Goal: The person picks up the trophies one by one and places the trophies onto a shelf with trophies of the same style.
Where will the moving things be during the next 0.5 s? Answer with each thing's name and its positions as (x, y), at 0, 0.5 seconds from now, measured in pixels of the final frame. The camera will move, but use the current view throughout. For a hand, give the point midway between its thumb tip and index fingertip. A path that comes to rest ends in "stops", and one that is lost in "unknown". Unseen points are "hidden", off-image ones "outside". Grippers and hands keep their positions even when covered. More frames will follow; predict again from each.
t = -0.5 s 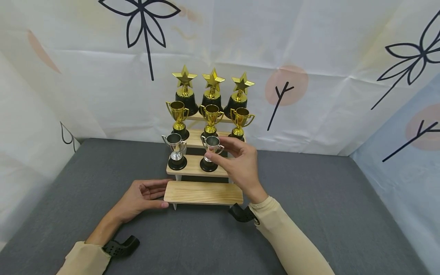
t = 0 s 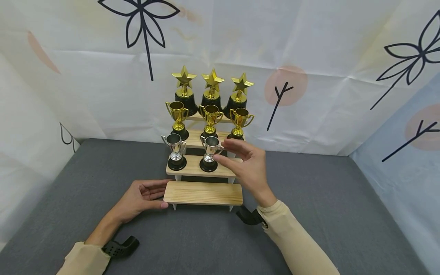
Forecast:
right hand: (219, 150) (234, 157)

